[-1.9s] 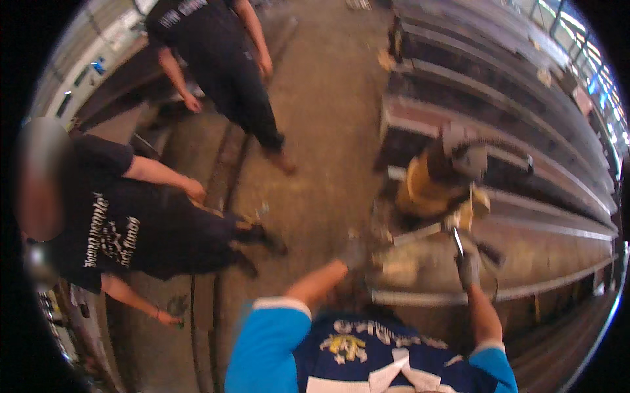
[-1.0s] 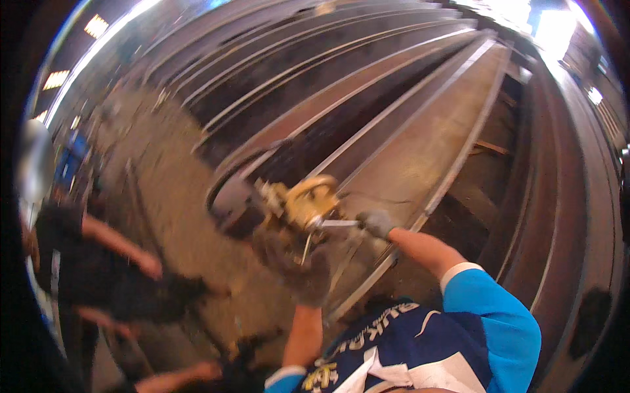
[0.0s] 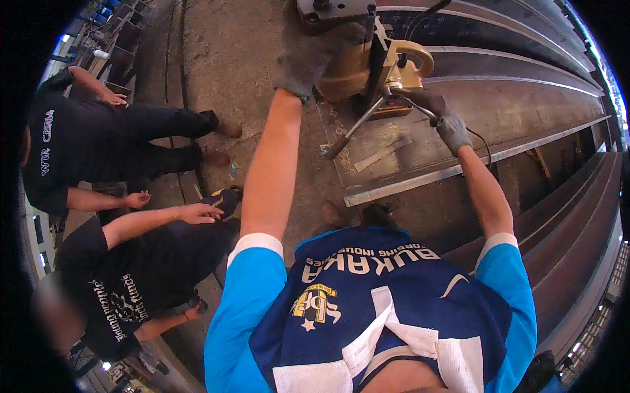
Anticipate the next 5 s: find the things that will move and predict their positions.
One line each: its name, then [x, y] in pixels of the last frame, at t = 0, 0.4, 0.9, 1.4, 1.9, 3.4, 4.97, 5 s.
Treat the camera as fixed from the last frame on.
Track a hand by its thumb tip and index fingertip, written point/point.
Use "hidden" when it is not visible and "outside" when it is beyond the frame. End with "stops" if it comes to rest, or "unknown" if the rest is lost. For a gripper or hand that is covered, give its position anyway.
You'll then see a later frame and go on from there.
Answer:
yellow magnetic drill with three-spoke feed handle: [372, 61] [370, 59] [370, 72] [367, 72] [347, 80] [342, 87] [352, 124] [352, 121]
left hand: outside outside [313, 7]/outside [327, 20]/outside [238, 8]/outside [247, 50]/[253, 19] [307, 88]/[277, 37] [309, 88]/[277, 37]
right hand: [439, 118]/[436, 118] [441, 123]/[439, 123] [453, 110]/[453, 100] [460, 113]/[465, 102] [457, 145]/[452, 140] [449, 146]/[449, 140] [461, 167]/[459, 160] [461, 167]/[458, 160]

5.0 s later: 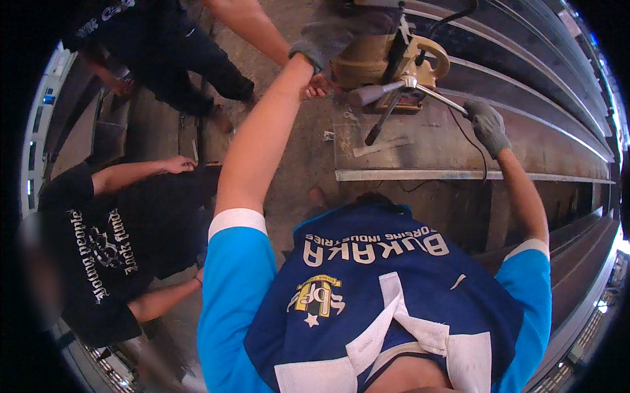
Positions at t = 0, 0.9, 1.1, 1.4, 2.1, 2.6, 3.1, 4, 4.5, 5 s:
yellow magnetic drill with three-spoke feed handle: [391, 55] [399, 48] [398, 45] [401, 48] [416, 60] [410, 70] [420, 51] stops
left hand: [376, 11]/outside [378, 17]/outside [359, 28]/[349, 3] [326, 25]/[325, 20] [432, 37]/outside [457, 110]/[453, 84] [495, 112]/[484, 105] [417, 29]/[406, 3] [403, 22]/[402, 13] [393, 17]/[399, 11]
right hand: [472, 115]/[469, 110] [442, 129]/[439, 130] [445, 131]/[442, 131] [468, 122]/[465, 119] [456, 121]/[454, 126] [455, 133]/[450, 130] [450, 130]/[442, 121] [437, 117]/[430, 116] [441, 117]/[432, 113] [441, 109]/[434, 105]

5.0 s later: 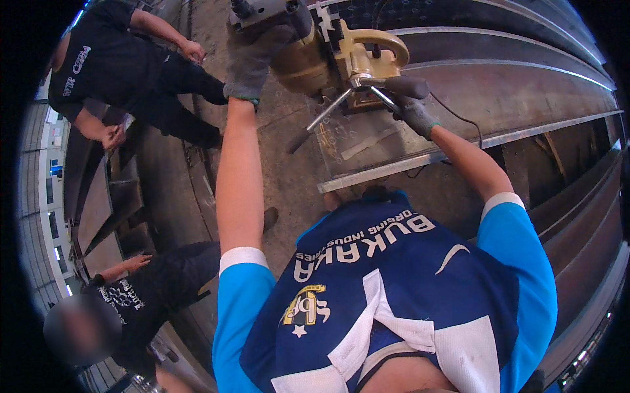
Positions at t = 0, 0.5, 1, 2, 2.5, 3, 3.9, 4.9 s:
yellow magnetic drill with three-spoke feed handle: [333, 54] [336, 56] [339, 54] [338, 55] [341, 57] [336, 61] [356, 61] [341, 57]
left hand: [268, 36]/[272, 25] [272, 35]/[272, 23] [280, 29]/[278, 16] [275, 19]/[282, 5] [274, 18]/[289, 2] [296, 110]/[285, 104] [293, 86]/[269, 67] [296, 46]/[269, 14]
right hand: [393, 106]/[387, 103] [396, 114]/[392, 102] [399, 110]/[392, 95] [387, 104]/[380, 104] [424, 109]/[424, 106] [420, 83]/[409, 65] [409, 113]/[414, 122] [395, 121]/[396, 114]

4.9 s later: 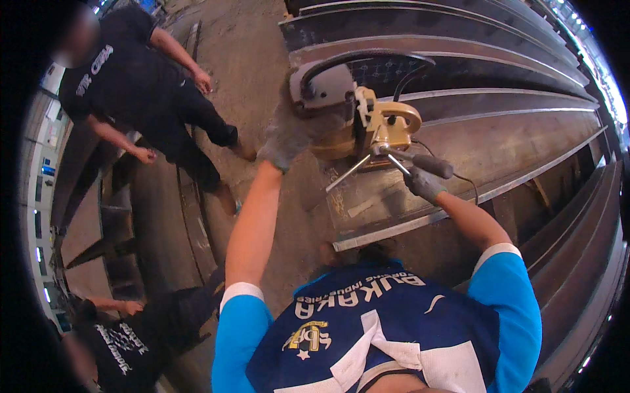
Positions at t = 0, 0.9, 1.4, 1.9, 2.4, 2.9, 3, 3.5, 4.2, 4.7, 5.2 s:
left hand: [331, 116]/[301, 73] [348, 103]/[364, 91] [345, 116]/[348, 105] [362, 87]/[365, 77] [352, 82]/[353, 67] [322, 82]/[304, 59] [324, 90]/[300, 69] [325, 93]/[344, 89] [308, 82]/[315, 80] [311, 86]/[315, 83] [312, 92]/[314, 89]
right hand: [399, 178]/[399, 172] [407, 185]/[408, 190] [410, 186]/[408, 188] [406, 174]/[411, 182] [409, 168]/[411, 181] [403, 168]/[409, 180] [406, 167]/[412, 180] [408, 161]/[412, 174] [394, 176]/[400, 187] [403, 176]/[402, 175] [420, 174]/[423, 176]

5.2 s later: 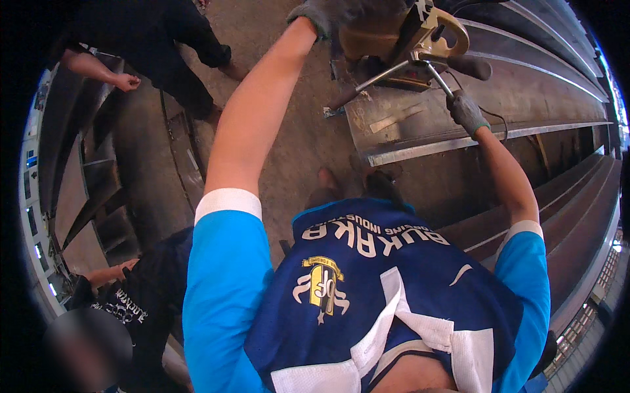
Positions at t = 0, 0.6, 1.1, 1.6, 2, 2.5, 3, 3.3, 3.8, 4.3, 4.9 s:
left hand: outside outside outside outside outside [343, 0]/outside [345, 1]/outside outside stops
right hand: [449, 99]/[451, 102] [464, 101]/[465, 98] [463, 97]/[463, 95] [470, 97]/[470, 94] [475, 99]/[468, 83] [476, 101]/[472, 89] [479, 94]/[476, 85] [477, 98]/[474, 91] [478, 100]/[474, 90] stops

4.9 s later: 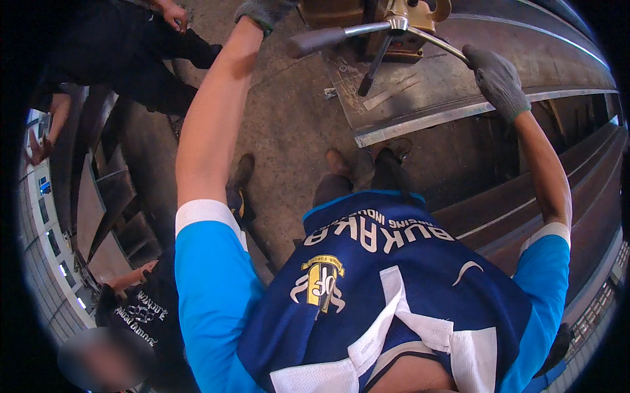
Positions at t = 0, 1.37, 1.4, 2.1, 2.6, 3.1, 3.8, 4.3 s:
yellow magnetic drill with three-spoke feed handle: [376, 15] [374, 10] [374, 10] [374, 6] [367, 3] [369, 5] outside outside
left hand: outside [448, 78]/[440, 66] [450, 77]/[442, 65] [444, 70]/[442, 53] [379, 88]/[370, 79] [295, 47]/[287, 43] [277, 61]/[276, 57] [281, 59]/[278, 55]
right hand: [477, 64]/[466, 49] [476, 69]/[471, 61] [476, 69]/[471, 62] [476, 67]/[473, 59] [471, 63]/[465, 55] [467, 63]/[464, 54] [470, 63]/[466, 50] [470, 63]/[458, 49]

